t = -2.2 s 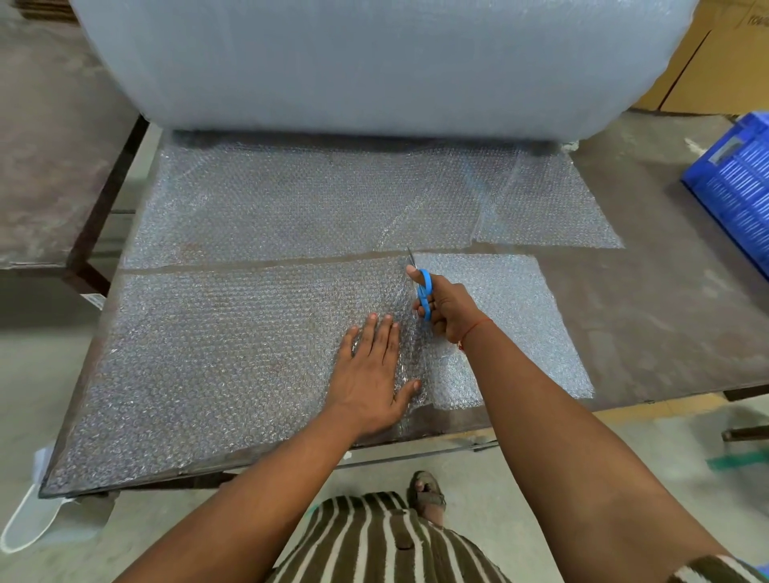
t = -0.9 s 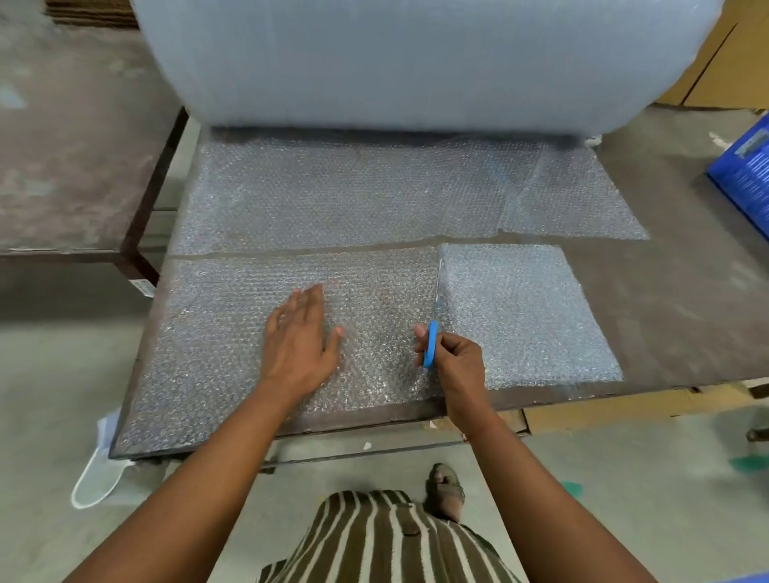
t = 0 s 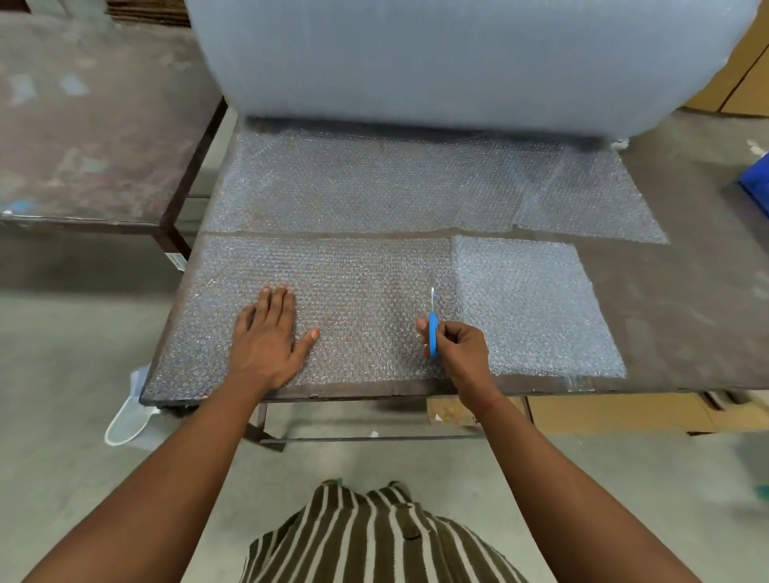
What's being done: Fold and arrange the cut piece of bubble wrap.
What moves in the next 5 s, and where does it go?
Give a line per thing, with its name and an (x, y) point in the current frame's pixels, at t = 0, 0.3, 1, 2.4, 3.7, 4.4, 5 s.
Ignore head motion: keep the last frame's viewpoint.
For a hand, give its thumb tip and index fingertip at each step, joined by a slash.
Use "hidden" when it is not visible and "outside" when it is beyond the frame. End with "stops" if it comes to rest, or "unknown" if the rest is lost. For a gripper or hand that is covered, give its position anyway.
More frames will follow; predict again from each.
blue-handled scissors: (433, 327) (398, 353) (329, 459) (309, 452) (316, 437) (315, 407) (318, 407)
left hand: (313, 326)/(286, 291) (310, 339)/(302, 311) (317, 380)/(316, 382) (304, 376)/(306, 378) (311, 382)/(308, 380) (307, 379)/(310, 375) (309, 356)/(304, 317)
right hand: (420, 322)/(434, 352) (377, 352)/(383, 382) (316, 447)/(312, 498) (294, 435)/(291, 483) (299, 428)/(302, 467) (299, 391)/(299, 437) (306, 394)/(307, 435)

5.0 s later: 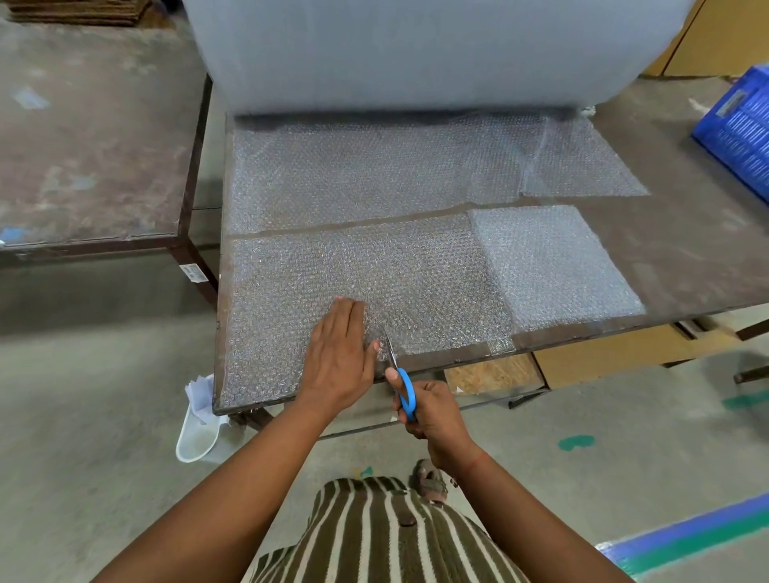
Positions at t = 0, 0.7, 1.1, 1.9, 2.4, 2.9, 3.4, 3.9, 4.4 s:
blue-handled scissors: (401, 382) (395, 355) (394, 352) (389, 328) (389, 311) (389, 308) (387, 306) (385, 293) (382, 291)
left hand: (373, 340)/(358, 304) (377, 342)/(353, 305) (376, 344)/(352, 307) (375, 344)/(354, 306) (381, 355)/(374, 324) (395, 363)/(388, 320) stops
right hand: (388, 373)/(396, 410) (383, 344)/(388, 383) (380, 341)/(389, 377) (374, 316)/(383, 351) (373, 294)/(384, 332) (375, 294)/(385, 328) (371, 292)/(381, 319) (369, 279)/(378, 305) (367, 280)/(376, 303)

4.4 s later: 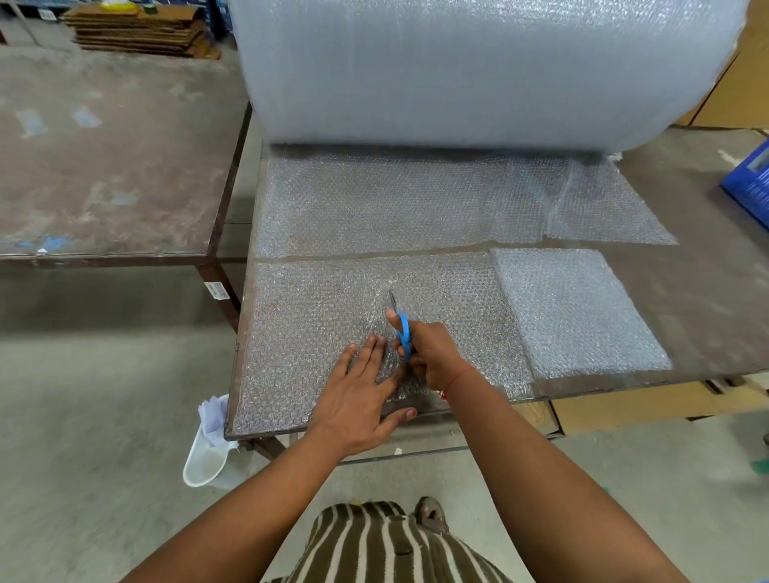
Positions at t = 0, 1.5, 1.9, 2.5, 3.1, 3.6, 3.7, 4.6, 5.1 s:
blue-handled scissors: (401, 327) (399, 299) (398, 296) (399, 288) (398, 286) (430, 282) (450, 294) (481, 325) (602, 311)
left hand: (414, 404)/(407, 353) (414, 404)/(408, 355) (415, 403)/(409, 354) (414, 402)/(409, 354) (414, 402)/(409, 353) (414, 404)/(409, 353) (415, 406)/(410, 353) (461, 381)/(426, 316) (581, 340)/(550, 284)
right hand: (387, 315)/(394, 338) (385, 285)/(394, 311) (384, 285)/(392, 309) (385, 272)/(395, 300) (383, 272)/(392, 295) (422, 268)/(413, 298) (441, 286)/(432, 315) (476, 338)/(493, 357) (598, 317)/(613, 344)

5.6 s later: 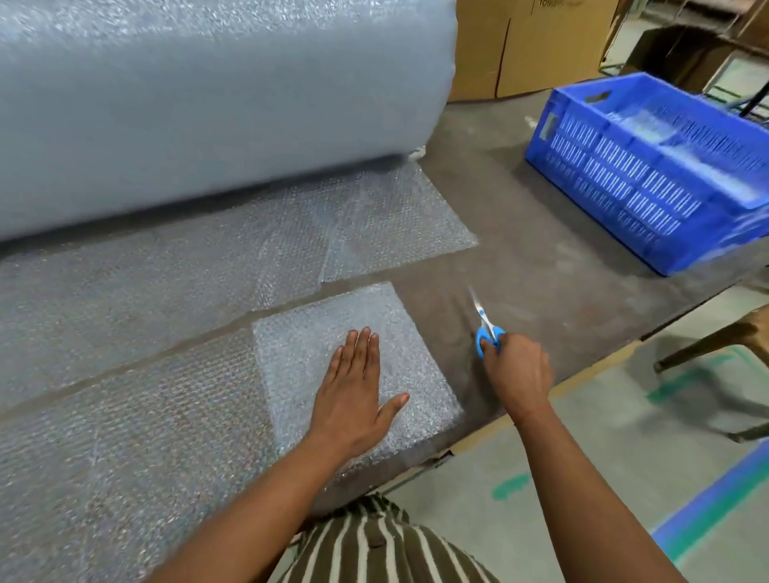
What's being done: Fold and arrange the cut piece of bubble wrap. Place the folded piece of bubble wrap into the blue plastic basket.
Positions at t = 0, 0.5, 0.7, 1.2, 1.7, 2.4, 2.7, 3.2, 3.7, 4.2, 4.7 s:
blue-handled scissors: (487, 328) (543, 294) stops
stack of bubble wrap squares: (346, 373) (346, 373) (346, 373) (346, 373) (347, 373) (262, 360) (165, 383) (191, 451) (193, 449) (191, 450) (183, 429)
left hand: (405, 391)/(370, 335) (453, 381)/(421, 327) (443, 385)/(410, 327) (379, 405)/(350, 364) (373, 421)/(342, 375) (181, 403)/(171, 380) (97, 457)/(61, 400) (128, 517)/(103, 470) (126, 531)/(108, 478) (183, 564)/(156, 477) (94, 522)/(123, 448)
right hand: (487, 340)/(502, 357) (547, 304)/(560, 313) (549, 302)/(563, 309) (400, 402)/(432, 370) (392, 392)/(407, 379) (265, 335)/(270, 309) (209, 391)/(209, 345) (240, 463)/(245, 431) (183, 571)/(186, 499) (210, 526)/(200, 505) (248, 513)/(231, 449)

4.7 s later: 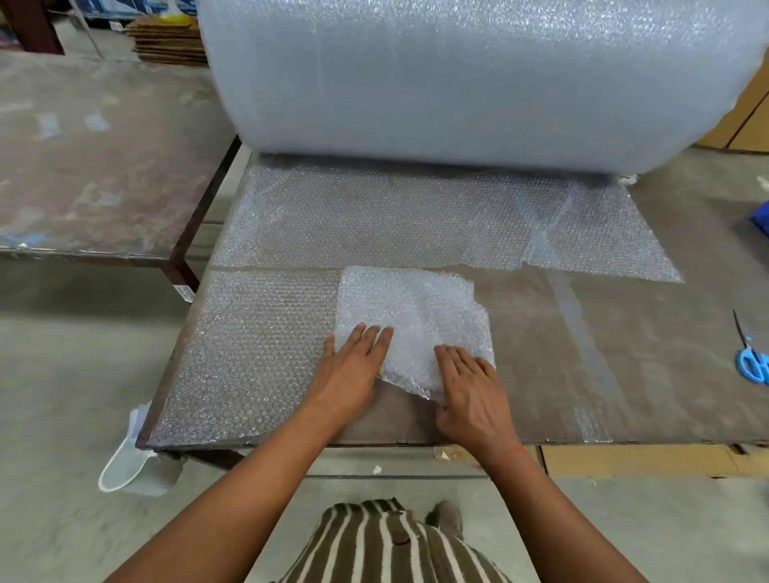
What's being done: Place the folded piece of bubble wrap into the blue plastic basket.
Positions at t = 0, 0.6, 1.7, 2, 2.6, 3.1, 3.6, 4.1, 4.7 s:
stack of bubble wrap squares: (413, 328) (319, 236) (265, 347) (270, 356) (246, 313) (454, 346) (497, 361) stops
left hand: (355, 362)/(385, 321) (213, 244)/(264, 197) (212, 429)/(225, 378) (184, 440)/(230, 388) (213, 328)/(187, 297) (418, 368)/(381, 340) (456, 388)/(459, 330) (453, 382)/(448, 351) (449, 419)/(460, 406)
right hand: (447, 411)/(443, 359) (391, 248)/(358, 204) (316, 429)/(297, 392) (301, 439)/(296, 398) (270, 327)/(276, 289) (500, 364)/(510, 362) (573, 412)/(587, 402) (586, 402)/(587, 381) (578, 412)/(571, 410)

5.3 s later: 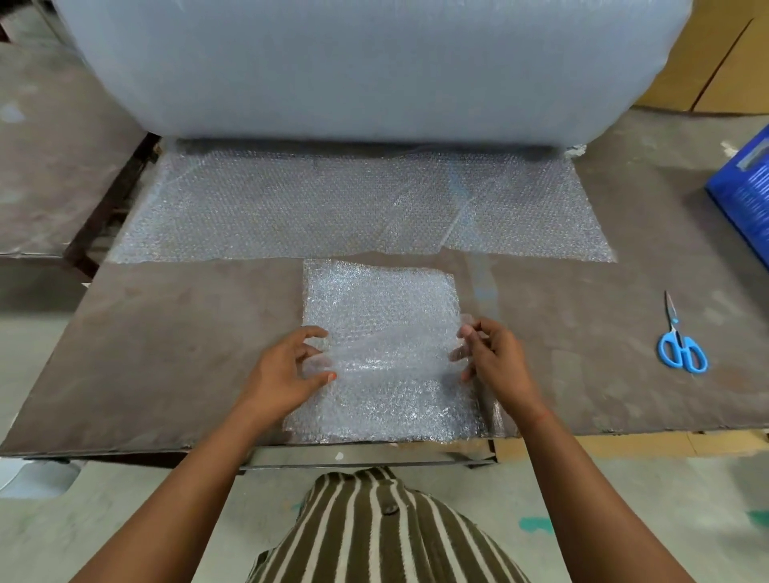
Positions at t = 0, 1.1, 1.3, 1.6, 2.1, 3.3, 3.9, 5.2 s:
bubble wrap piece: (384, 327) (381, 306) (382, 309) (382, 304) (406, 244) (556, 326) (562, 330) (562, 330)
left hand: (333, 377)/(327, 338) (367, 323)/(358, 282) (369, 342)/(361, 291) (330, 339)/(364, 284) (337, 261)/(386, 252) (545, 366)/(534, 315) (482, 345)/(475, 290) (345, 411)/(334, 377)
right hand: (464, 329)/(462, 339) (402, 319)/(410, 277) (395, 341)/(399, 299) (428, 317)/(404, 298) (481, 255)/(453, 275) (587, 357)/(606, 328) (532, 354)/(529, 323) (460, 336)/(455, 328)

